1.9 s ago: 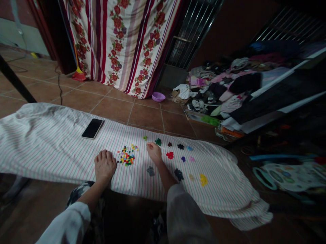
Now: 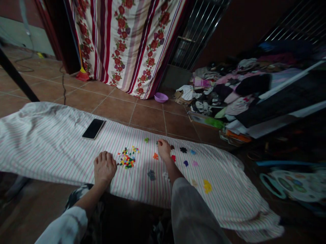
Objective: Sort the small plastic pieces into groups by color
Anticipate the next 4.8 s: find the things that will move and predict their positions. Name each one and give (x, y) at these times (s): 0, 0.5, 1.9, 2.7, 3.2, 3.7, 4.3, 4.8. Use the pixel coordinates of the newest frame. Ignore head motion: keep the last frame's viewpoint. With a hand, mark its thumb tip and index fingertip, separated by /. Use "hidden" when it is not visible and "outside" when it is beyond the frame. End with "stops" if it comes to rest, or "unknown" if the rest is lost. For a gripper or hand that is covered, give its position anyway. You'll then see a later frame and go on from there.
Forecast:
small dark red plastic piece: hidden hidden (133, 153) (146, 146) (165, 143) (164, 143) hidden hidden
right hand: (160, 143)/(156, 142) (139, 151)/(135, 149) (134, 155)/(131, 154) (146, 147)/(145, 146) (165, 144)/(164, 143) (165, 145)/(161, 142) (165, 145)/(162, 141) (143, 147)/(140, 147)

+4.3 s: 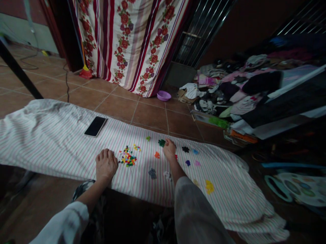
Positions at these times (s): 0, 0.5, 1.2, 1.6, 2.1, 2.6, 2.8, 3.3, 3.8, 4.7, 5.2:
small light green plastic piece: hidden hidden (136, 146) (138, 144) (148, 139) (150, 137) (149, 137) (148, 138) (148, 138) hidden hidden
right hand: (167, 144)/(164, 139) (145, 146)/(141, 145) (138, 147)/(135, 147) (139, 146)/(137, 146) (148, 141)/(147, 139) (152, 137)/(149, 136) (151, 137)/(147, 135) (150, 139)/(145, 137) (149, 138)/(145, 137) (146, 143)/(141, 141) (140, 152)/(134, 150)

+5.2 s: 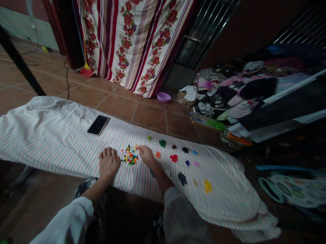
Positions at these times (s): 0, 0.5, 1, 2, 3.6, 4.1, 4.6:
small light blue plastic piece: hidden hidden (135, 148) (137, 147) (196, 154) (197, 154) hidden
right hand: (141, 152)/(136, 149) (141, 148)/(136, 146) (137, 151)/(133, 149) (139, 149)/(137, 148) (197, 155)/(195, 152) (198, 157)/(196, 153) unknown

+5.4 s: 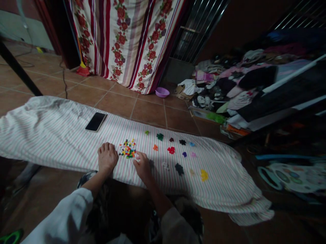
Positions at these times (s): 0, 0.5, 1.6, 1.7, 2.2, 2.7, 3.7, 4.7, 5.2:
pile of mixed-color plastic pieces: (128, 149) (128, 149) hidden hidden (126, 145) (125, 146) (132, 149) (133, 157) (134, 151)
left hand: (114, 150)/(113, 148) (120, 154)/(118, 148) (136, 145)/(138, 143) (135, 145)/(136, 143) (126, 150)/(129, 146) (129, 153)/(125, 141) (133, 154)/(136, 152) (135, 159)/(138, 153) (136, 154)/(137, 146)
right hand: (136, 160)/(135, 152) (135, 155)/(133, 149) (141, 153)/(138, 149) (141, 153)/(138, 149) (140, 152)/(137, 149) (140, 152)/(137, 150) (142, 153)/(139, 149) (144, 156)/(143, 148) (145, 156)/(147, 148)

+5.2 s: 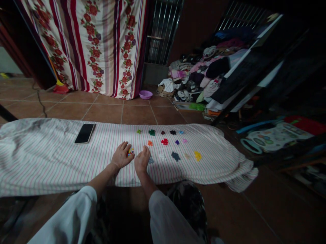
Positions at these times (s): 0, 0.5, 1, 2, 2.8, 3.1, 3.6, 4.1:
left hand: (132, 154)/(131, 146) (134, 157)/(136, 152) (132, 155)/(135, 153) (131, 157)/(136, 153) (131, 160)/(133, 149) (133, 160)/(138, 152) (130, 161)/(134, 154) (133, 164)/(137, 156)

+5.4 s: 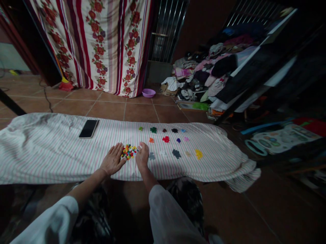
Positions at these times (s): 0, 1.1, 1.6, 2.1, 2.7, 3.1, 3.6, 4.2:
small dark gray plastic piece: (139, 147) (139, 149) (139, 152) (144, 157) (168, 162) (174, 160) (180, 158) (180, 157)
left hand: (124, 158)/(124, 146) (115, 169)/(114, 158) (116, 173)/(116, 160) (126, 173)/(130, 162) (125, 164)/(129, 153) (119, 160)/(124, 157) stops
right hand: (141, 149)/(139, 143) (140, 153)/(136, 149) (139, 153)/(137, 152) (146, 159)/(144, 156) (168, 163)/(167, 162) (175, 160)/(173, 159) (182, 162)/(179, 159) (182, 160)/(180, 156)

